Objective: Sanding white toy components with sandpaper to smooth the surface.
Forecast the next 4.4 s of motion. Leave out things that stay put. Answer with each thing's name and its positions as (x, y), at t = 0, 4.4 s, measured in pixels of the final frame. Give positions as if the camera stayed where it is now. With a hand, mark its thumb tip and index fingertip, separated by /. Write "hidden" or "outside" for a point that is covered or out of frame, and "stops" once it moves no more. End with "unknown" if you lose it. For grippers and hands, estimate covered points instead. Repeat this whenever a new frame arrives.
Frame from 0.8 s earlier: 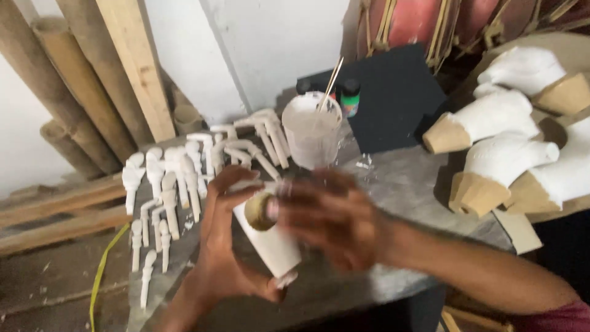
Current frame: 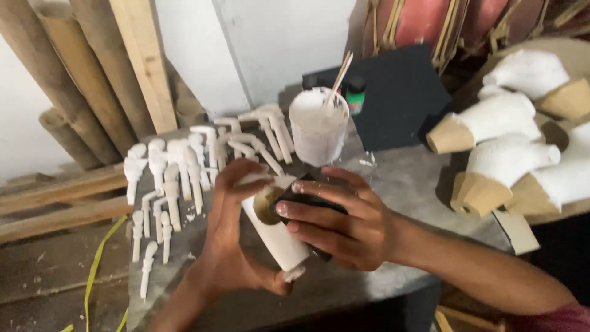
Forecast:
folded piece of black sandpaper: (309, 208) (312, 178)
right hand: (330, 249)/(294, 228) (322, 220)/(312, 178)

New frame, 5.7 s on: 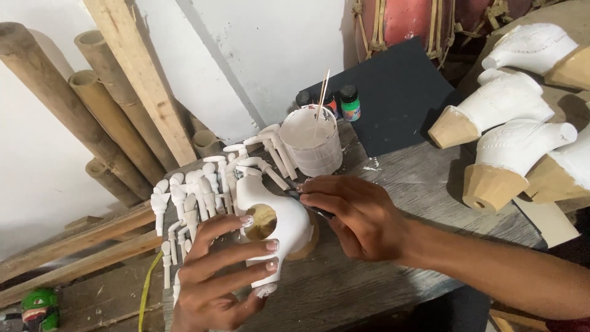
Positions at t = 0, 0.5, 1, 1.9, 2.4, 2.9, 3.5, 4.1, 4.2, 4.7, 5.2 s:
white puppet torso with round neck hole: (274, 229) (271, 227) (272, 232) (268, 234) (264, 227) (255, 235) (253, 229) (256, 239) (255, 234) stops
folded piece of black sandpaper: (312, 203) (308, 206) (307, 204) (296, 213) (291, 203) (275, 212) (271, 212) (280, 236) (282, 204) (279, 209) (281, 209)
left hand: (264, 277)/(273, 267) (268, 278)/(268, 276) (260, 288)/(262, 272) (271, 297)/(238, 187) (263, 292)/(244, 191) (262, 296)/(244, 206) (256, 295)/(239, 201) (262, 301)/(239, 203) (262, 297)/(237, 204) (256, 296)/(238, 200) (256, 300)/(239, 202)
right hand: (335, 208)/(308, 198) (332, 214)/(305, 202) (333, 210)/(305, 201) (312, 230)/(289, 210) (307, 217)/(283, 199) (290, 251)/(273, 248) (305, 241)/(271, 228) (291, 248)/(274, 251) (289, 235)/(272, 237) (287, 235)/(266, 235) (290, 236)/(270, 237)

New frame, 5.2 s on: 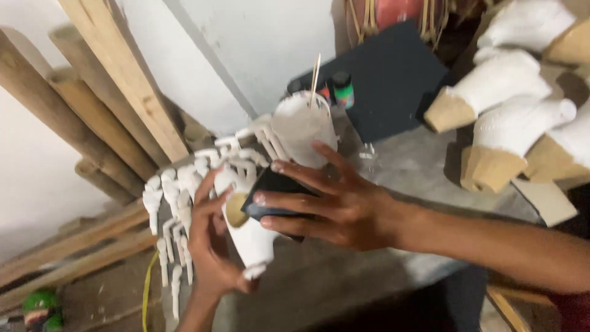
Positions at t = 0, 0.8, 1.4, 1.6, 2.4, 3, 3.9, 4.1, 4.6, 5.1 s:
folded piece of black sandpaper: (276, 200) (271, 220) (270, 216) (267, 224) (266, 223) (272, 188) (268, 199) (268, 219) (271, 190) (269, 191)
right hand: (288, 227)/(266, 231) (294, 226)/(264, 238) (298, 234)/(266, 241) (300, 228)/(259, 241) (287, 236)/(259, 244) (306, 214)/(265, 220) (290, 216)/(265, 226) (307, 230)/(264, 237) (298, 204)/(265, 217) (298, 207)/(264, 220)

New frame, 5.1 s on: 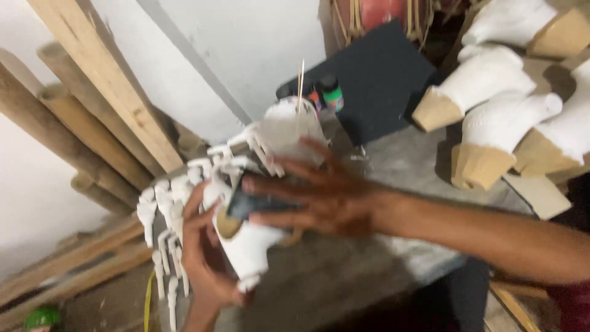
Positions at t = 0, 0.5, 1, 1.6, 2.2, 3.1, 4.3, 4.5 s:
folded piece of black sandpaper: (260, 198) (260, 205) (258, 200) (263, 229) (265, 194) (255, 237) (282, 201) (284, 202)
left hand: (252, 305)/(220, 204) (248, 305)/(220, 207) (245, 303)/(218, 201) (244, 308)/(220, 205) (257, 290)/(221, 203) (250, 306)/(220, 202) stops
right hand: (291, 213)/(254, 228) (284, 222)/(252, 238) (299, 224)/(246, 234) (277, 240)/(253, 244) (288, 216)/(254, 223) (304, 249)/(248, 255) (298, 223)/(273, 211) (291, 227)/(260, 234)

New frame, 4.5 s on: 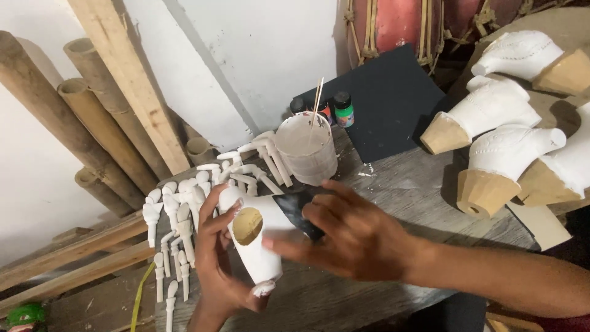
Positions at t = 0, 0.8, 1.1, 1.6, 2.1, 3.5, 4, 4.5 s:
folded piece of black sandpaper: (297, 212) (298, 207) (300, 202) (282, 216) (270, 229) (274, 227) (271, 225) (266, 215)
left hand: (263, 309)/(236, 207) (262, 307)/(236, 206) (262, 307)/(233, 208) (256, 313)/(230, 211) (265, 308)/(230, 215) (268, 301)/(232, 212) (268, 297)/(229, 210) (277, 309)/(234, 212)
right hand: (301, 237)/(273, 242) (307, 227)/(278, 217) (313, 210)/(289, 218) (297, 245)/(282, 241) (292, 268)/(271, 245) (292, 256)/(271, 234) (296, 249)/(270, 236) (296, 241)/(269, 230)

